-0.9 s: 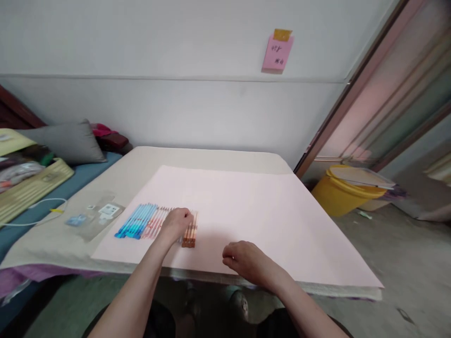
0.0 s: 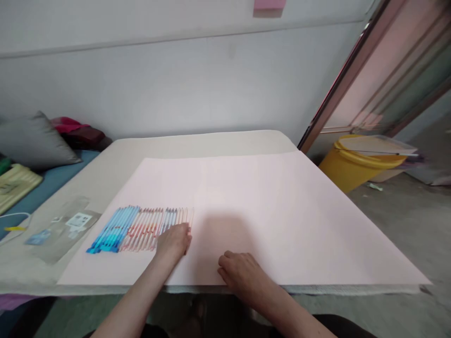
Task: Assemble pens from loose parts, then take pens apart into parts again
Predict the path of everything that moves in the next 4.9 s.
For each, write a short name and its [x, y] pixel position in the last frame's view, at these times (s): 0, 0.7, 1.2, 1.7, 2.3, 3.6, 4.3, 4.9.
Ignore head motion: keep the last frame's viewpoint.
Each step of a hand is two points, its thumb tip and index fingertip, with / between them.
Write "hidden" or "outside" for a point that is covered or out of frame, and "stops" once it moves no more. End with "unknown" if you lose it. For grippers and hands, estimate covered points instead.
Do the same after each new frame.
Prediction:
peach pen with brown bear top: [190, 223] [204, 228] [210, 229] [210, 229] [205, 238] [214, 245] stops
left hand: [188, 235]/[188, 239] [206, 229]/[205, 240] [214, 235]/[216, 240] [216, 237]/[218, 242] [199, 225]/[201, 223] [211, 237]/[217, 236] [211, 237]/[215, 243] [206, 232]/[210, 237]
right hand: [223, 267]/[225, 271] [222, 251]/[215, 243] [224, 243]/[217, 249] [223, 241]/[217, 250] [219, 247]/[213, 258] [219, 245]/[216, 261] [213, 246]/[210, 265] [219, 240]/[211, 256]

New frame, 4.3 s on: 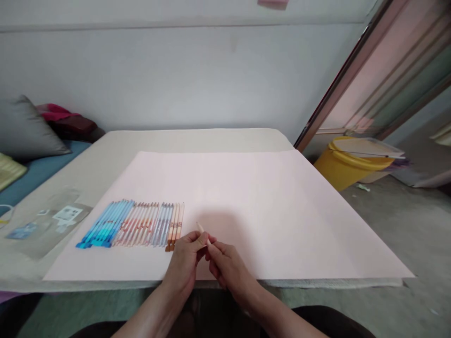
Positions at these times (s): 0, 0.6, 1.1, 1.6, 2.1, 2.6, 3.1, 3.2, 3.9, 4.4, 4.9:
peach pen with brown bear top: [208, 241] [211, 242] [211, 244] [210, 240] [209, 240] [210, 238] [204, 236] [202, 233] [211, 245] [206, 237] [200, 231]
left hand: [209, 232]/[213, 237] [204, 226]/[208, 232] [204, 226]/[207, 231] [202, 225]/[207, 225] [203, 226]/[204, 228] [203, 225]/[205, 223] [190, 217]/[188, 221] [188, 216]/[186, 219] [200, 224]/[199, 227] [197, 220]/[196, 223] [178, 213]/[177, 214]
right hand: [211, 240]/[207, 260] [217, 235]/[209, 251] [216, 238]/[208, 251] [212, 243]/[210, 256] [211, 244]/[211, 256] [212, 244]/[212, 254] [211, 248]/[210, 257] [211, 247]/[206, 251] [220, 232]/[213, 246] [212, 243]/[213, 247] [215, 244]/[214, 248]

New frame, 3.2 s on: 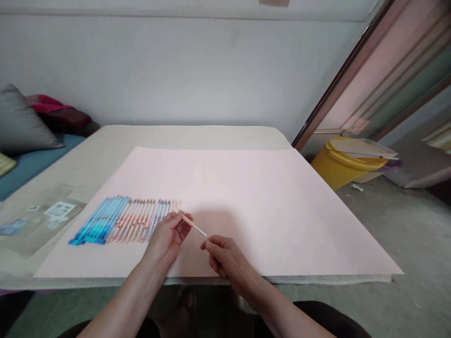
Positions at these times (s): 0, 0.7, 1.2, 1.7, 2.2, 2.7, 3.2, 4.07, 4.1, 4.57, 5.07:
peach pen with brown bear top: [199, 230] [207, 242] [202, 234] [196, 228] [204, 225] [203, 233] [207, 239] [199, 231] [200, 231] [207, 233] [216, 230]
left hand: [184, 213]/[183, 216] [197, 222]/[196, 224] [193, 217]/[192, 220] [175, 210]/[174, 211] [191, 216]/[192, 218] [203, 228]/[202, 230] [207, 232]/[207, 231] [208, 230]/[208, 230] [208, 230]/[208, 230] [205, 224]/[204, 219] [209, 225]/[208, 224]
right hand: [207, 245]/[202, 248] [217, 229]/[210, 243] [208, 240]/[210, 244] [211, 241]/[211, 245] [214, 235]/[215, 239] [210, 238]/[211, 242] [222, 230]/[212, 227] [208, 235]/[203, 224] [207, 235]/[203, 224] [211, 235]/[207, 224] [219, 231]/[218, 223]

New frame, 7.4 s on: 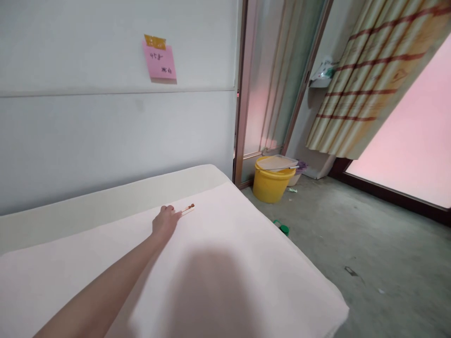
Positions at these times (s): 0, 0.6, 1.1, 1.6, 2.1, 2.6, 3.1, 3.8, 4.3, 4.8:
left hand: [178, 216]/[177, 214] [184, 210]/[184, 212] [179, 213]/[179, 210] outside outside outside outside outside outside outside

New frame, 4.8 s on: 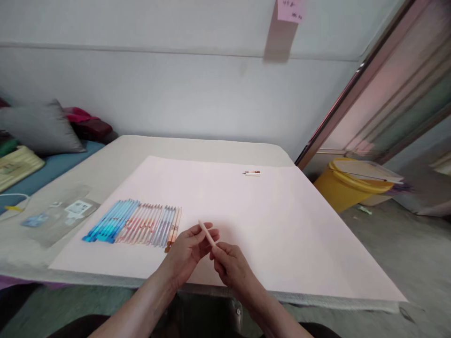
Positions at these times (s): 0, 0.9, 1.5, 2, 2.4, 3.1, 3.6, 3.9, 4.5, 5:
peach pen with brown bear top: [213, 244] [210, 243] [206, 238] [203, 234] [210, 238] [214, 234] [212, 241] [211, 244] [220, 253] [219, 253]
left hand: [205, 231]/[209, 227] [206, 230]/[206, 232] [196, 223]/[195, 227] [196, 221]/[195, 225] [198, 223]/[197, 226] [205, 226]/[207, 232] [212, 238]/[212, 240] [210, 239]/[208, 242] [223, 248]/[225, 250] [224, 247]/[225, 250]
right hand: [212, 247]/[211, 260] [214, 249]/[213, 260] [213, 249]/[209, 258] [224, 233]/[218, 237] [222, 249]/[222, 242] [224, 243]/[225, 240] [218, 250]/[219, 251] [215, 251]/[217, 251] [219, 239]/[217, 245] [218, 238]/[215, 244]

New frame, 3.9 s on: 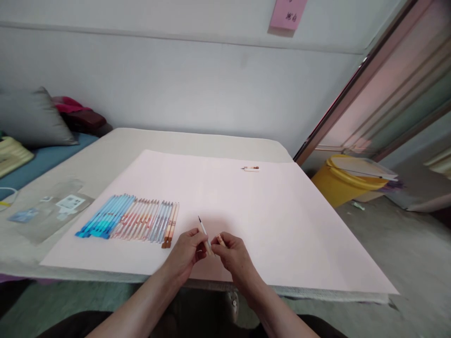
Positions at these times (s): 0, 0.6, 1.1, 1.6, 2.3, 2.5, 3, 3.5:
peach pen with brown bear top: [209, 240] [218, 249] [217, 249] [204, 231] [213, 235] [213, 233] [217, 234] [219, 232]
left hand: [208, 235]/[205, 238] [221, 244]/[223, 246] [222, 243]/[223, 246] [210, 229]/[210, 230] [210, 228]/[209, 224] [211, 228]/[210, 228] [213, 229]/[213, 228] [216, 232]/[216, 227]
right hand: [213, 247]/[215, 247] [217, 235]/[215, 241] [216, 234]/[213, 240] [211, 240]/[208, 230] [220, 238]/[214, 233] [221, 235]/[216, 231] [225, 232]/[222, 228] [227, 231]/[225, 228]

